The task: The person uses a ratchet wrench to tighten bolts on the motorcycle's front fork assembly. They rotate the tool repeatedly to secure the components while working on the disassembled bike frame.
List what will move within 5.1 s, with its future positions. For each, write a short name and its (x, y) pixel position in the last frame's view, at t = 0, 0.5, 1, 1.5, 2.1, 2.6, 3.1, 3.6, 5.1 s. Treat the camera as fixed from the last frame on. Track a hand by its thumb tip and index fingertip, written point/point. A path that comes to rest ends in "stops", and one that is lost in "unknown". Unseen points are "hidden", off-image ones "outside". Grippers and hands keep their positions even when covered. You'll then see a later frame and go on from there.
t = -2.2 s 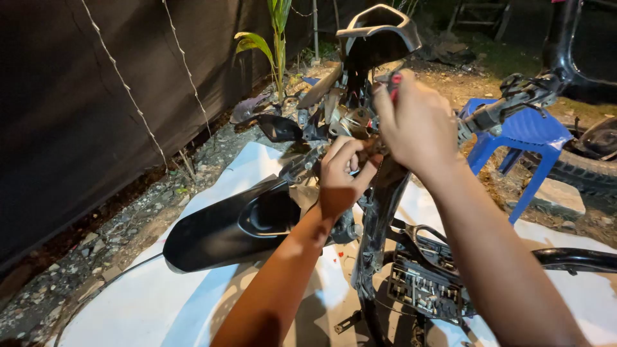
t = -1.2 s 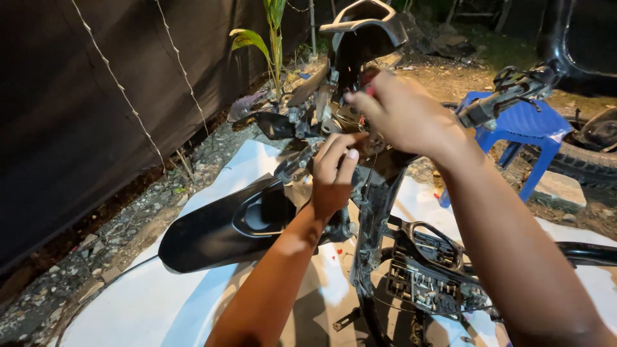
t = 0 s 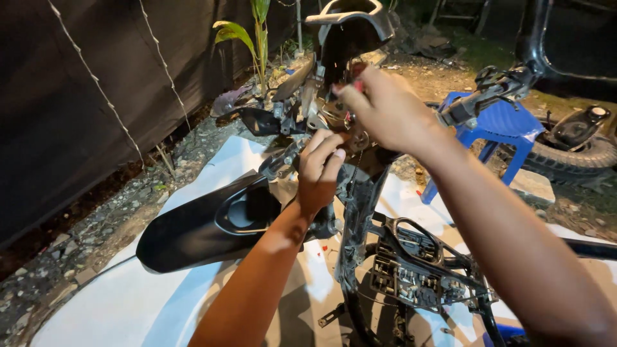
ratchet wrench with red and black handle: (355, 104) (378, 107) (379, 111) (396, 138) (371, 115) (407, 141) (409, 142) (405, 125) (384, 111)
left hand: (340, 152)/(347, 137) (340, 151)/(350, 132) (345, 149)/(354, 131) (346, 148)/(358, 128) (351, 152)/(355, 137) (356, 145)/(359, 127) (358, 138)/(355, 134) (357, 144)/(353, 128) (362, 149)/(358, 131)
right hand: (340, 91)/(359, 87) (370, 87)/(394, 66) (371, 90)/(394, 64) (407, 132)/(436, 127) (367, 103)/(376, 75) (418, 123)/(436, 100) (419, 125)/(436, 104) (420, 106)/(442, 97) (395, 86)/(418, 67)

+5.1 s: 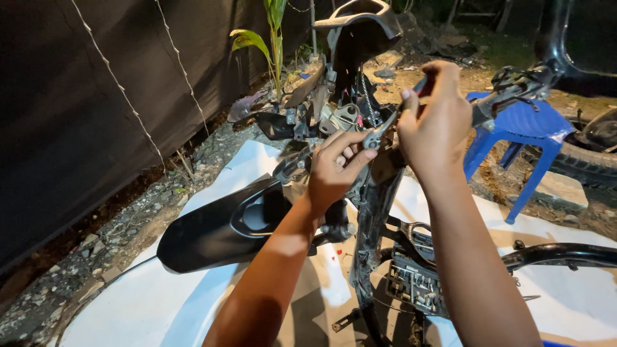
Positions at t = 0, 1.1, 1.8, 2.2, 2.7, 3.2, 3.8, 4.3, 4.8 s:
ratchet wrench with red and black handle: (397, 114) (398, 115) (368, 106) (336, 108) (312, 125) (331, 151) (352, 156) (364, 160) (371, 155)
left hand: (374, 152)/(371, 134) (375, 154)/(372, 138) (369, 151)/(366, 149) (365, 159)/(362, 147) (358, 176)/(355, 156) (274, 174)/(279, 166) (308, 167)/(317, 167) (352, 149)/(351, 143) (378, 152)/(381, 133)
right hand: (409, 88)/(433, 69) (402, 100)/(430, 73) (364, 91)/(387, 70) (333, 108)/(344, 92) (324, 149)/(314, 123) (319, 157)/(307, 125) (332, 188)/(314, 171) (315, 185)/(310, 170) (336, 212)/(334, 202)

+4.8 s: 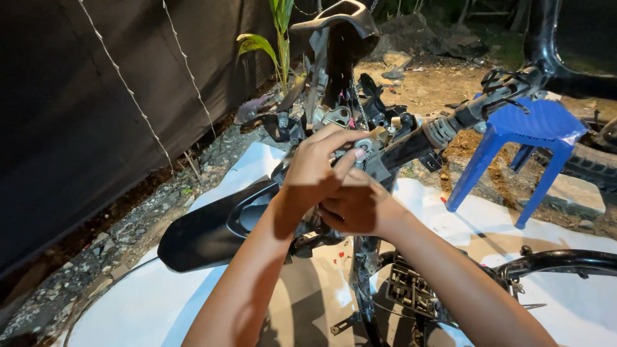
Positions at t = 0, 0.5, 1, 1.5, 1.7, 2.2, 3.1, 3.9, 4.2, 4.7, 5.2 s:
ratchet wrench with red and black handle: (359, 156) (358, 171) (360, 164) (367, 153) (366, 152) (367, 169) (359, 169) (347, 165) (345, 161) (354, 170) (364, 167)
left hand: (360, 153)/(364, 134) (358, 148)/(362, 132) (359, 148)/(371, 133) (363, 147)/(369, 135) (361, 145)/(366, 134) (363, 145)/(364, 133) (350, 154)/(359, 133) (324, 144)/(345, 132) (339, 139)/(352, 131) (345, 149)/(357, 126) (344, 154)/(355, 126)
right hand: (324, 213)/(322, 204) (353, 194)/(368, 173) (330, 186)/(326, 172) (328, 177)/(336, 148) (343, 181)/(349, 144) (363, 198)/(369, 181) (364, 173)/(352, 176) (335, 177)/(329, 167) (337, 168)/(323, 159) (348, 186)/(341, 184) (361, 183)/(364, 177)

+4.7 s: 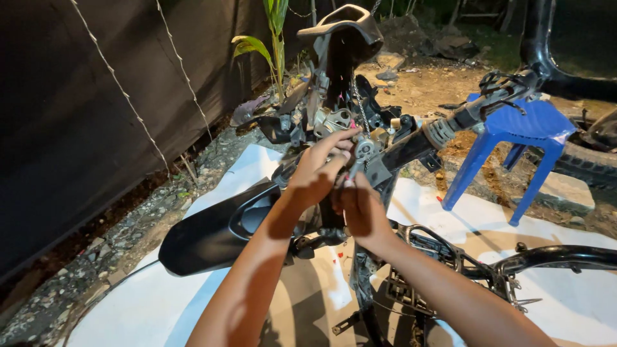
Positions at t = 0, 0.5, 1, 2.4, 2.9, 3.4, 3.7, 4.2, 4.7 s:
ratchet wrench with red and black handle: (353, 173) (362, 171) (346, 168) (357, 173) (323, 156) (353, 170) (364, 163) (350, 179) (320, 157)
left hand: (344, 154)/(356, 131) (343, 158)/(353, 131) (342, 157)/(354, 133) (336, 146)/(350, 134) (295, 124)/(315, 140) (330, 146)/(336, 137) (342, 158)/(363, 135) (343, 162)/(367, 138) (345, 156)/(375, 142)
right hand: (347, 189)/(339, 187) (360, 187)/(363, 180) (349, 174)/(320, 188) (345, 186)/(355, 183) (317, 153)/(312, 155) (337, 201)/(349, 174) (353, 184)/(370, 171) (343, 191)/(350, 197) (304, 167)/(302, 154)

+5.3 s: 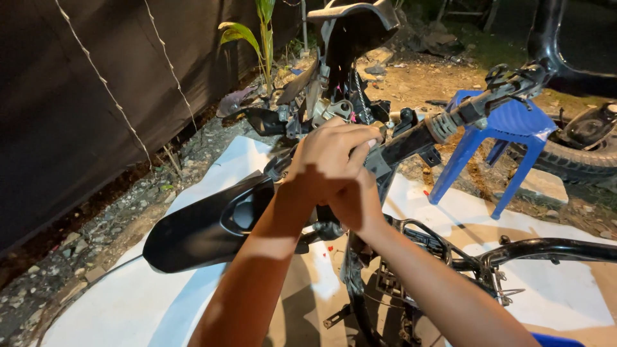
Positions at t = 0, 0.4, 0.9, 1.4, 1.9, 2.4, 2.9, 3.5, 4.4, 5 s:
ratchet wrench with red and black handle: (364, 154) (357, 173) (367, 171) (339, 164) (334, 150) (332, 152) (342, 165) (358, 169) (339, 151) (361, 169)
left hand: (369, 143)/(378, 134) (363, 142)/(373, 135) (364, 143)/(373, 132) (317, 186)/(332, 171) (308, 173)/(329, 141) (313, 172)/(327, 151) (337, 181)/(332, 179) (365, 184)/(355, 179) (338, 166)/(327, 169) (364, 183)/(367, 180)
right hand: (329, 180)/(331, 176) (339, 180)/(342, 176) (360, 179)/(374, 179) (331, 170)/(333, 184) (382, 159)/(382, 160) (373, 151)/(368, 127) (378, 153)/(368, 129) (389, 164)/(376, 121) (405, 168)/(391, 128) (402, 160)/(394, 120)

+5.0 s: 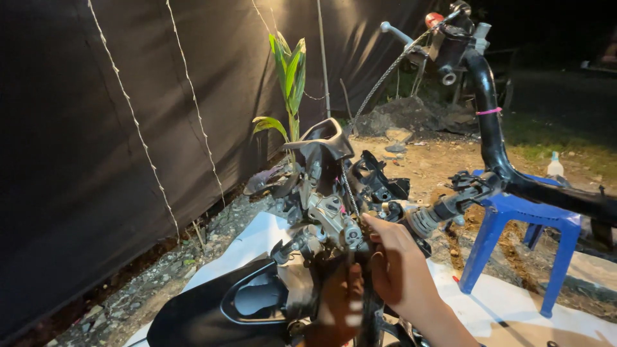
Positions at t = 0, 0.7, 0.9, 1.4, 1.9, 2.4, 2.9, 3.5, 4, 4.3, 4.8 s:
ratchet wrench with red and black handle: (352, 254) (310, 238) (318, 247) (346, 259) (350, 258) (312, 231) (329, 256) (352, 256) (312, 229) (311, 235) (336, 255)
left hand: (354, 270)/(359, 266) (312, 239)/(297, 245) (319, 256)/(302, 267) (345, 265)/(345, 265) (347, 270)/(351, 293) (310, 234)/(287, 230) (330, 266)/(318, 273) (351, 276)/(360, 282) (314, 226)/(291, 222) (311, 235)/(284, 234) (333, 292)/(334, 285)
right hand: (380, 254)/(367, 216) (372, 251)/(359, 218) (373, 253)/(358, 220) (365, 256)/(353, 224) (370, 258)/(350, 225) (357, 252)/(354, 233) (355, 255)/(349, 226) (361, 263)/(348, 226) (362, 266)/(353, 231) (362, 267)/(352, 231) (361, 266)/(350, 226)

